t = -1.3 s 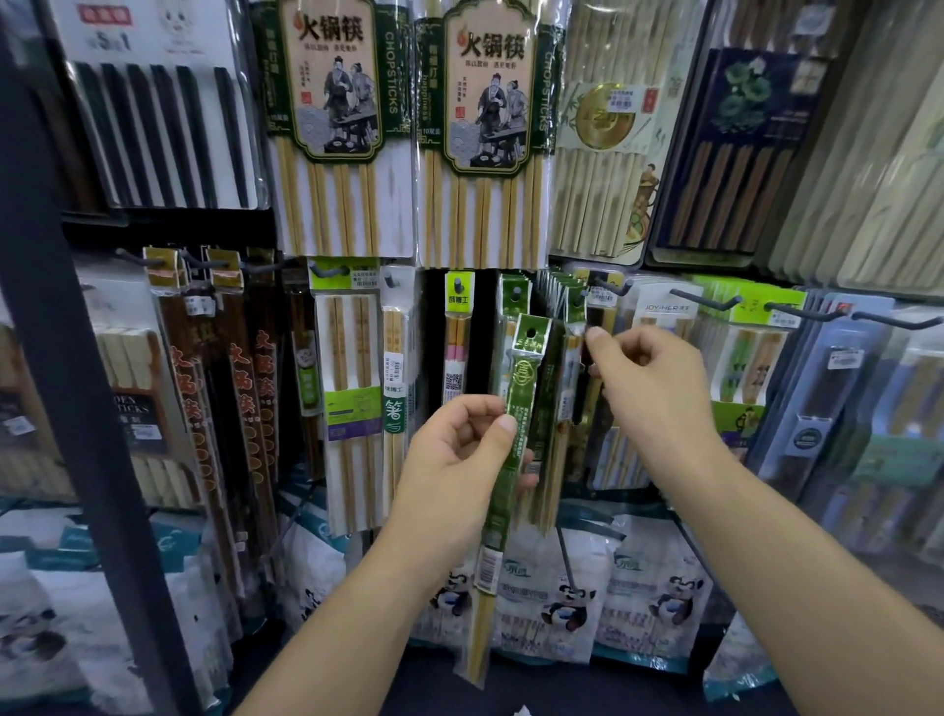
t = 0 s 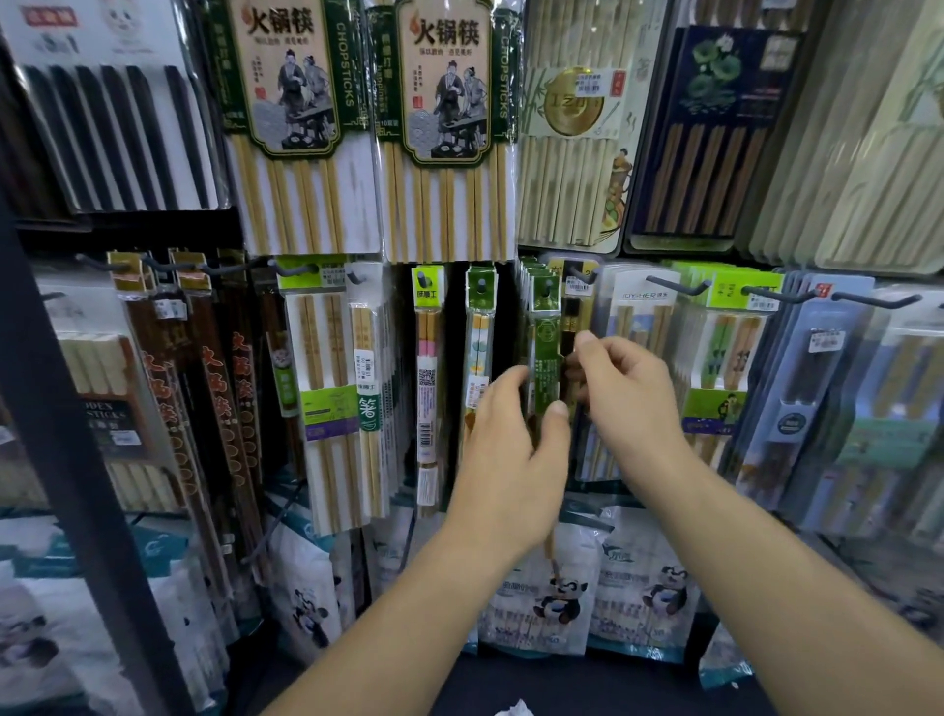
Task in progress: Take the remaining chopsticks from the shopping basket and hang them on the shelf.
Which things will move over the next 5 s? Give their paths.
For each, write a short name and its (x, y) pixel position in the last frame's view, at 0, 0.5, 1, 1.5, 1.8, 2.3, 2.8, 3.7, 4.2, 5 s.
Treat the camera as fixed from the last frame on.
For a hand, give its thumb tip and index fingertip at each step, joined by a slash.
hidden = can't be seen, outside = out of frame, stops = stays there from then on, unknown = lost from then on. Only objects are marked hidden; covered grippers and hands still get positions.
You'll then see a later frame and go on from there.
green-sleeved chopstick pack: (543, 396) (542, 355) (542, 320) (544, 396) (535, 394) stops
chopstick pack with green tab and light blue band: (476, 376) (476, 376) (476, 376) (476, 376) (476, 376) (481, 361) (486, 391) (432, 391) (475, 384) (479, 391)
left hand: (555, 397)/(527, 353) (544, 366)/(518, 361) (546, 326)/(516, 316) (550, 411)/(521, 402) (520, 583)/(503, 569) (477, 366)/(457, 342) (471, 373)/(484, 376) (416, 367)/(412, 347) (415, 348)/(432, 346) (484, 414)/(461, 385)
right hand: (581, 330)/(567, 368) (547, 379)/(515, 376) (557, 325)/(528, 324) (570, 385)/(542, 371) (598, 438)/(574, 422) (491, 365)/(498, 336) (492, 368)/(443, 399) (417, 404)/(415, 350) (426, 358)/(432, 344) (498, 416)/(503, 378)

